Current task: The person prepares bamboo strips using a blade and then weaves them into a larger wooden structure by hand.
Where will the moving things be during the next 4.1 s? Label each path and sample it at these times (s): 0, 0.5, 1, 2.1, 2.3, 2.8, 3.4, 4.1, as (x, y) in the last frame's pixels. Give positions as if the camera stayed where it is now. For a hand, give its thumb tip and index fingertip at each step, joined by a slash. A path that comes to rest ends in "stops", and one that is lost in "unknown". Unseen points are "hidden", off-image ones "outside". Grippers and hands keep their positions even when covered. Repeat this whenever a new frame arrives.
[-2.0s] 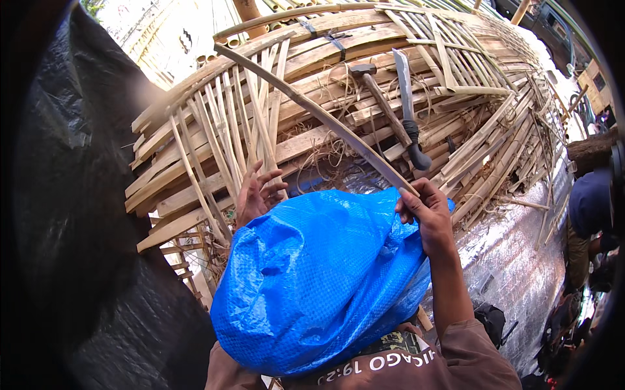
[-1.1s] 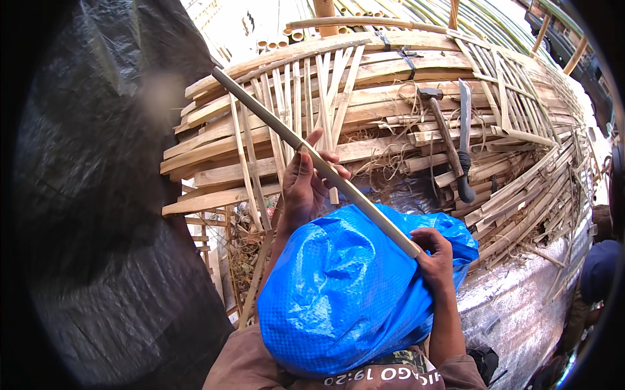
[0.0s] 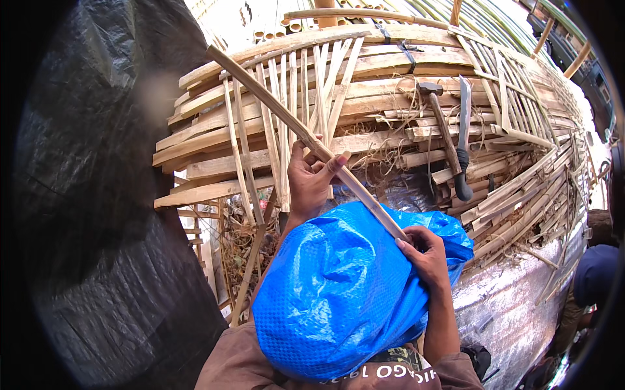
bamboo strip: (312, 142) (318, 140) (356, 130) (334, 64) (332, 50) (348, 26) (343, 18) (334, 39)
machete with black handle: (464, 137) (464, 137) (464, 137) (461, 134) (466, 135) (495, 104) (369, 71) (340, 82)
left hand: (343, 155)/(323, 136) (352, 166)/(326, 134) (369, 176)/(353, 139) outside/(282, 17) outside outside outside outside/(243, 2)
right hand: (398, 243)/(402, 235) (402, 237)/(403, 235) (402, 231)/(403, 237) (452, 181)/(470, 161) (466, 178)/(480, 161) (479, 155)/(487, 147) (368, 147)/(383, 125) (357, 166)/(370, 137)

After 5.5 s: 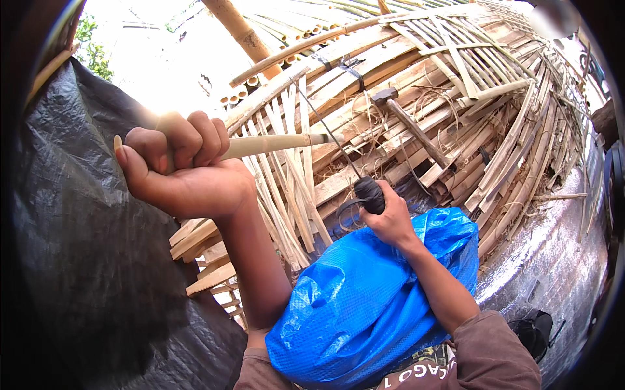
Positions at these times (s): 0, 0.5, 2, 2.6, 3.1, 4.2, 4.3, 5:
bamboo strip: (254, 145) hidden (276, 153) (259, 148) (256, 154) (248, 160) stops
machete with black handle: (340, 148) (313, 149) (339, 152) (342, 148) (329, 153) (310, 150) (303, 157) (314, 157)
right hand: (360, 210)/(369, 191) (348, 225)/(351, 196) (362, 213)/(367, 191) (364, 211)/(369, 193) (355, 220)/(360, 200) (347, 225)/(347, 199) (346, 230)/(346, 201) (342, 232)/(344, 206)

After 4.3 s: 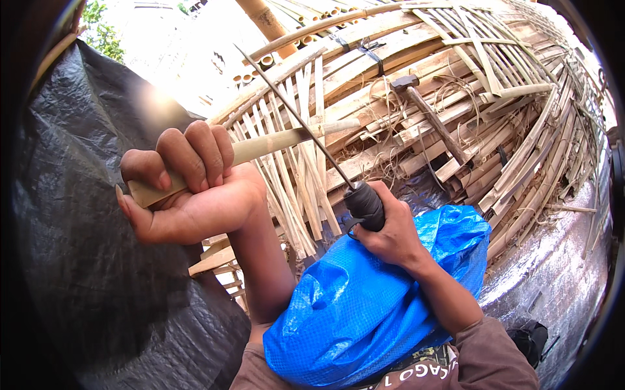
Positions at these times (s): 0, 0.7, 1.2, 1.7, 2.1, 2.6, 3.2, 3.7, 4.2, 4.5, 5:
bamboo strip: (254, 143) (258, 141) (252, 143) (258, 136) (256, 120) (256, 129) (256, 135) (276, 132) (267, 134) (255, 132) (263, 135)
machete with black handle: (316, 140) (328, 141) (335, 139) (372, 142) (363, 140) (283, 143) (322, 135) (353, 136) (329, 140) (351, 139) (374, 153)
right hand: (357, 222)/(359, 191) (352, 223)/(357, 196) (357, 214)/(362, 190) (378, 202)/(386, 184) (379, 207)/(384, 190) (347, 224)/(346, 191) (356, 212)/(358, 184) (373, 198)/(379, 180) (367, 208)/(372, 186) (375, 206)/(381, 188) (383, 210)/(391, 196)

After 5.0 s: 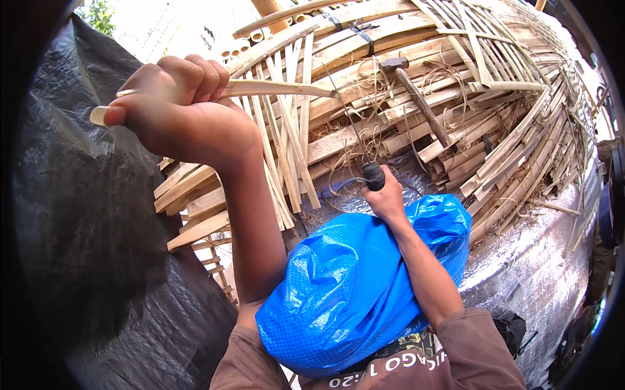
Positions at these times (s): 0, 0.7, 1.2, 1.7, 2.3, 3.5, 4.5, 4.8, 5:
bamboo strip: (246, 88) (234, 90) (225, 88) (230, 87) (244, 86) (232, 93) (213, 89) (215, 105) (217, 115)
machete with black handle: (355, 130) (362, 134) (362, 133) (327, 113) (310, 119) (346, 126) (352, 130) (347, 129) (344, 128)
left hand: (91, 124)/(166, 86) (87, 126)/(155, 87) (87, 130)/(155, 79) (108, 130)/(165, 81) (113, 130)/(178, 82) (107, 134)/(161, 86) (107, 114)/(161, 83) (136, 111)/(190, 108) (173, 129)/(222, 103)
right hand: (362, 186)/(370, 173) (370, 188)/(376, 178) (372, 190)/(378, 180) (354, 197)/(359, 172) (347, 199)/(353, 172) (364, 191)/(369, 176) (371, 195)/(376, 179) (368, 192)/(372, 173) (366, 190)/(370, 172)

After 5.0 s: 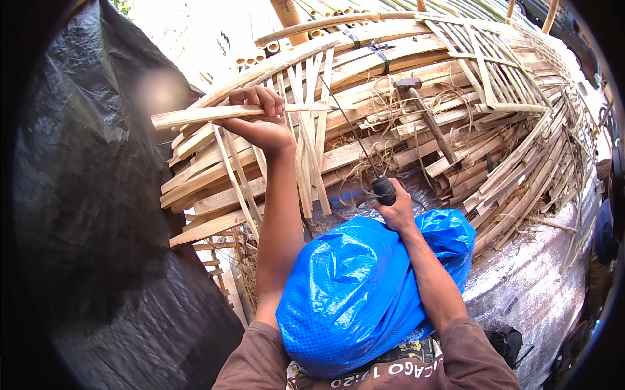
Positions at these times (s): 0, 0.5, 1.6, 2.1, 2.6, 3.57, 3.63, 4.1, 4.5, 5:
bamboo strip: (251, 111) (262, 111) (271, 80) (263, 98) (270, 117) (275, 128) (276, 130) (281, 126) (287, 129) (312, 120)
machete with black handle: (359, 140) (387, 133) (385, 133) (379, 133) (379, 135) (293, 145) (285, 144) (275, 139) (280, 139) (327, 127)
left hand: (208, 118)/(256, 101) (300, 97)/(301, 108) (291, 82)/(303, 97) (282, 93)/(284, 91) (173, 92)/(170, 87) (151, 149)/(188, 137) (152, 155)/(190, 143) (155, 159)/(195, 157) (169, 164)/(211, 164) (200, 159)/(236, 165)
right hand: (376, 201)/(381, 184) (385, 192)/(390, 181) (383, 192)/(389, 181) (382, 193)/(387, 180) (370, 191)/(383, 180) (335, 226)/(349, 190) (333, 223)/(346, 190) (338, 208)/(347, 182) (342, 206)/(354, 180) (359, 193)/(370, 176)

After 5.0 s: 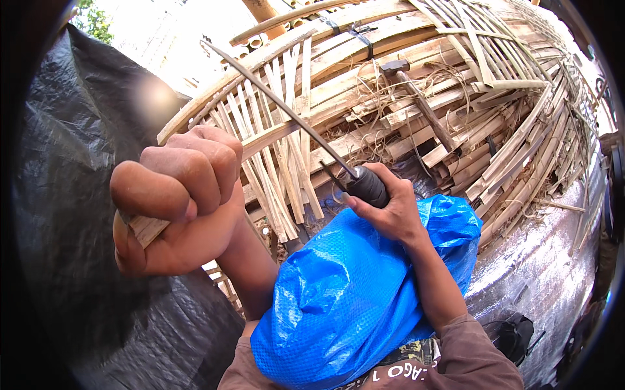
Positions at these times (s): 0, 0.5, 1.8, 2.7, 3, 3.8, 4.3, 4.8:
bamboo strip: (252, 144) (251, 150) (229, 146) (218, 145) (215, 146) (216, 143) (221, 143) (220, 146)
machete with black handle: (305, 127) (288, 136) (357, 123) (355, 131) (354, 131) (314, 147) (304, 140) (304, 134)
left hand: (127, 228)/(173, 216) (128, 237)/(173, 222) (113, 213)/(162, 194) (105, 191)/(139, 185) (105, 190)/(142, 178) (107, 170)/(136, 180) (105, 183)/(135, 193) (108, 190)/(143, 196)
right hand: (347, 198)/(359, 176) (342, 208)/(352, 180) (370, 173)/(379, 171) (372, 189)/(380, 183) (374, 191)/(384, 184) (359, 214)/(365, 184) (345, 210)/(351, 179) (343, 207)/(350, 177)

